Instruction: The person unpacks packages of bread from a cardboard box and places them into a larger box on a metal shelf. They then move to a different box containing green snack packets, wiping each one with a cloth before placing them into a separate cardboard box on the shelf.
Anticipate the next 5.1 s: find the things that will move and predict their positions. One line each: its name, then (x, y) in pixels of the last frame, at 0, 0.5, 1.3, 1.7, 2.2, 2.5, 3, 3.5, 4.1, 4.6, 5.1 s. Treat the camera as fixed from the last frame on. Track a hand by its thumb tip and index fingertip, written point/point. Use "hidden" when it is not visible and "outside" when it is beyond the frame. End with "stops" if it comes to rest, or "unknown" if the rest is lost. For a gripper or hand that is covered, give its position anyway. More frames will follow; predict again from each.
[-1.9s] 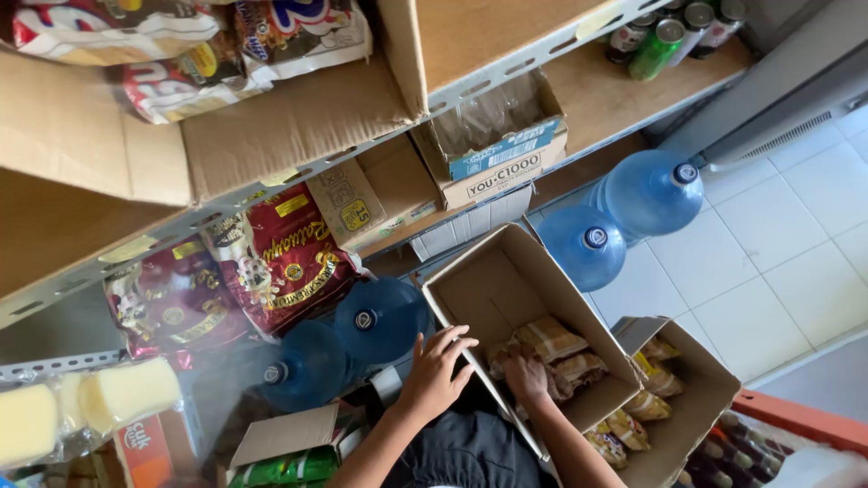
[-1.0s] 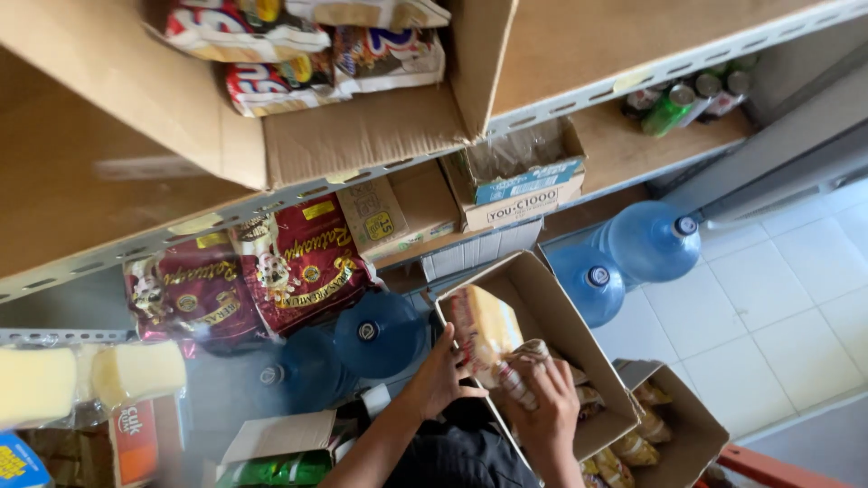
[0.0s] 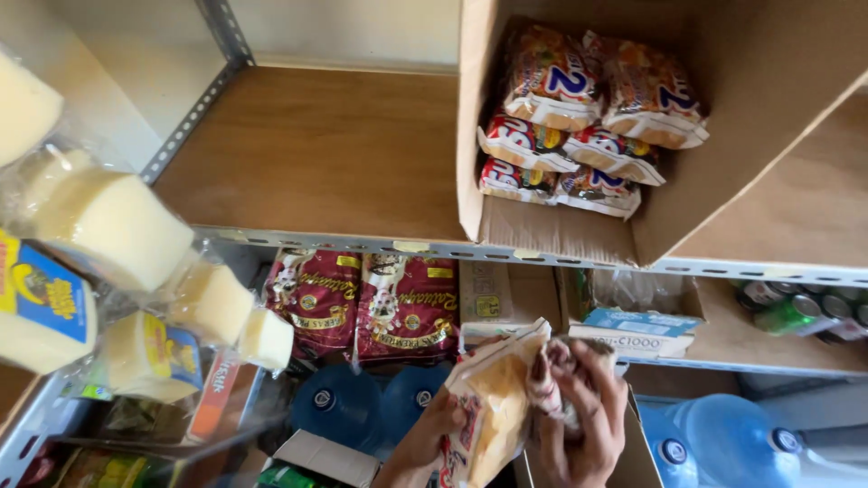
checkered cloth: (556, 381) (584, 414) (549, 457) (574, 452) (594, 433) (496, 470) (534, 430) (571, 466) (597, 464) (598, 461) (599, 447)
Sukses's instant noodle packet: (491, 404) (507, 411) (502, 425) (505, 430) (511, 436) (475, 392) (463, 401) (500, 425) (522, 438) (510, 432) (508, 430)
left hand: (454, 408)/(479, 369) (475, 434)/(501, 355) (484, 454)/(521, 378) (477, 437)/(503, 387) (479, 420)/(508, 393) (424, 373)/(469, 357) (414, 399)/(451, 374) (465, 400)/(458, 333) (469, 416)/(489, 357) (445, 383)/(474, 364) (442, 380)/(475, 347)
right hand: (537, 393)/(558, 369) (578, 413)/(598, 390) (511, 464)/(516, 439) (554, 456)/(566, 433) (573, 445)/(590, 417) (493, 481)/(498, 454) (481, 477)/(530, 439) (572, 452)/(576, 416) (607, 440)/(607, 415) (608, 430)/(609, 410) (603, 418)/(609, 396)

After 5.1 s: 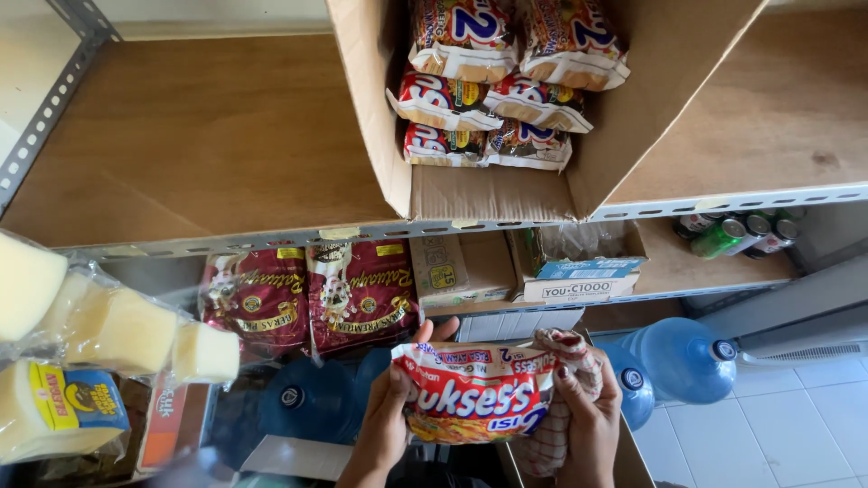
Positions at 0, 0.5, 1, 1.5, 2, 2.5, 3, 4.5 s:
checkered cloth: (562, 396) (566, 370) (518, 370) (468, 372) (543, 367) (529, 374) (534, 351) (546, 397)
Sukses's instant noodle packet: (475, 394) (481, 361) (483, 361) (473, 345) (479, 354) (482, 353) (486, 363) (499, 439)
left hand: (395, 366)/(427, 323) (434, 383)/(461, 333) (438, 382)/(461, 337) (421, 351)/(445, 326) (426, 354)/(458, 338) (428, 357)/(460, 341) (447, 366)/(470, 332) (490, 438)/(502, 370)
right hand: (562, 367)/(565, 344) (567, 374)/(563, 363) (499, 378)/(504, 350) (453, 392)/(475, 361) (527, 378)/(540, 362) (520, 386)/(524, 362) (526, 361)/(530, 339) (535, 442)/(530, 406)

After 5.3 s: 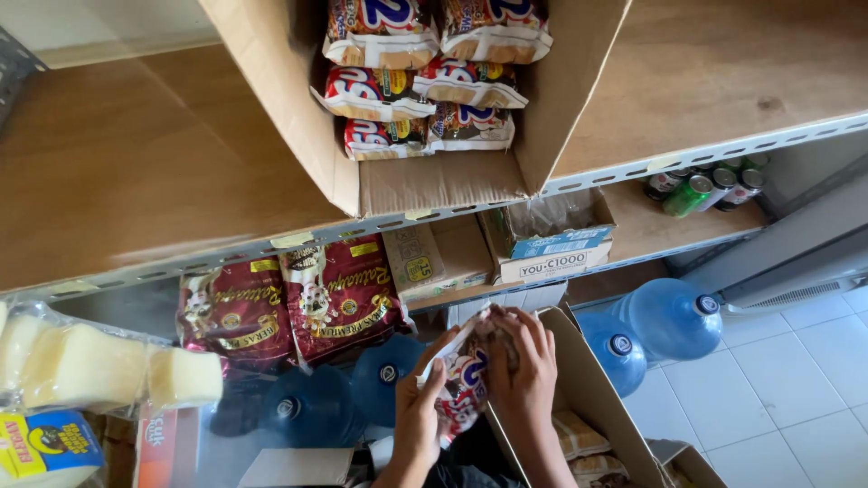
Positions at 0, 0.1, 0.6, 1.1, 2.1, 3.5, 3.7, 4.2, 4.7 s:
checkered cloth: (502, 346) (481, 352) (466, 361) (523, 356) (497, 396) (516, 352) (452, 418) (534, 383) (507, 389)
Sukses's instant noodle packet: (461, 380) (455, 373) (432, 341) (459, 368) (450, 354) (472, 374) (448, 360) (474, 382) (448, 355)
left hand: (441, 359)/(455, 333) (433, 360)/(446, 335) (388, 352)/(404, 328) (376, 362)/(397, 333) (419, 343)/(436, 328) (465, 371)/(453, 322) (412, 368)/(452, 355) (433, 371)/(462, 365) (425, 355)/(429, 327)
right hand: (497, 341)/(495, 315) (482, 358)/(483, 340) (461, 374)/(464, 358) (538, 364)/(528, 345) (476, 409)/(496, 377) (500, 364)/(504, 344) (433, 440)/(444, 426) (546, 363)/(534, 343) (496, 404)/(515, 374)

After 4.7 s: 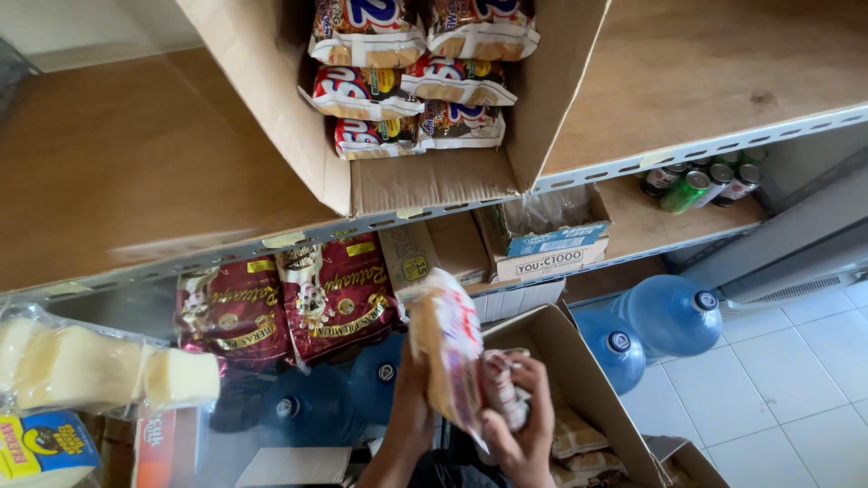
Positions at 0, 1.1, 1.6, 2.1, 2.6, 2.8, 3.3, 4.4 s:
checkered cloth: (505, 386) (516, 357) (536, 334) (545, 324) (592, 384) (615, 409) outside (595, 466)
Sukses's instant noodle packet: (448, 352) (452, 297) outside outside outside hidden hidden hidden
Sukses's instant noodle packet: (576, 435) (576, 435) (576, 435) (576, 435) (576, 435) (576, 435) (576, 435) (560, 395)
left hand: (424, 353)/(428, 324) (442, 358)/(421, 284) outside outside outside (506, 201)/(517, 157) (528, 431)/(539, 402) (506, 390)/(486, 348)
right hand: (493, 402)/(512, 371) (489, 363)/(501, 345) unknown

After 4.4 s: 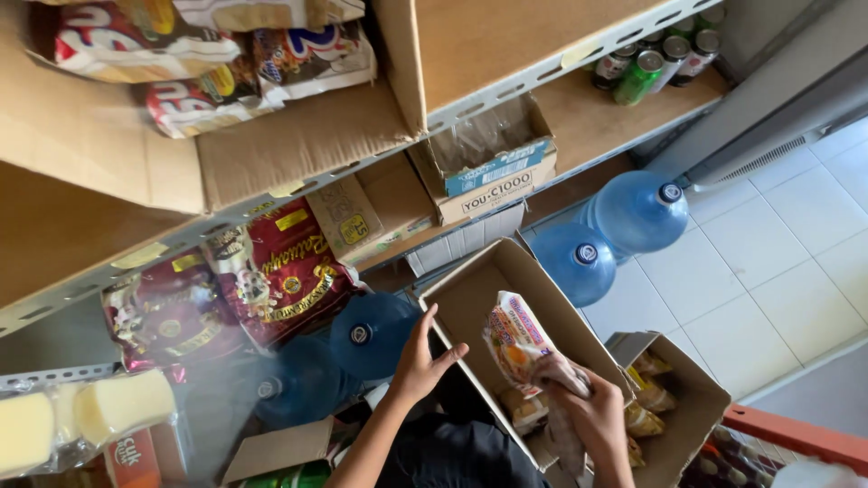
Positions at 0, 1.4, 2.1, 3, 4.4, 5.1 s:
checkered cloth: (563, 404) (424, 337) (405, 356) (442, 355) (380, 357) (427, 379)
Sukses's instant noodle packet: (518, 342) (404, 347) (360, 337) (356, 357) (386, 367) (385, 398)
left hand: (462, 349)/(436, 308) (418, 375)/(386, 319) (327, 363)/(346, 327) (295, 406)/(333, 341) (360, 359)/(351, 302) (366, 434)/(383, 338)
right hand: (550, 384)/(557, 363) (430, 358)/(421, 331) (401, 381)/(391, 356) (448, 336)/(447, 308) (375, 378)/(357, 351) (424, 411)/(425, 397)

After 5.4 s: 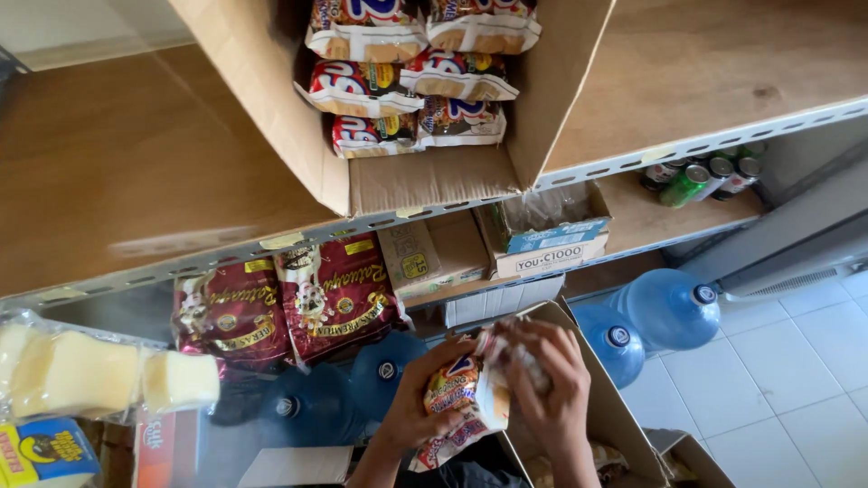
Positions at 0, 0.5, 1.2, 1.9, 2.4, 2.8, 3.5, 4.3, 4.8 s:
checkered cloth: (513, 355) (470, 369) (523, 401) (510, 386) (509, 365) (504, 401) (516, 351) (483, 380) (501, 372)
Sukses's instant noodle packet: (464, 404) (428, 369) (449, 349) (459, 391) (463, 389) (455, 380) (460, 397) (424, 361) (413, 361)
left hand: (455, 413)/(470, 345) (382, 358)/(420, 335) (413, 361)/(407, 317) (422, 353)/(448, 335) (424, 358)/(442, 336) (409, 351)/(440, 337) (464, 387)/(465, 339) (380, 356)/(416, 330) (410, 399)/(442, 370)
right hand: (516, 369)/(513, 334) (457, 384)/(468, 357) (508, 406)/(522, 366) (497, 413)/(504, 381) (487, 390)/(502, 359) (499, 424)/(502, 389) (506, 365)/(514, 336) (470, 398)/(480, 370) (484, 384)/(494, 363)

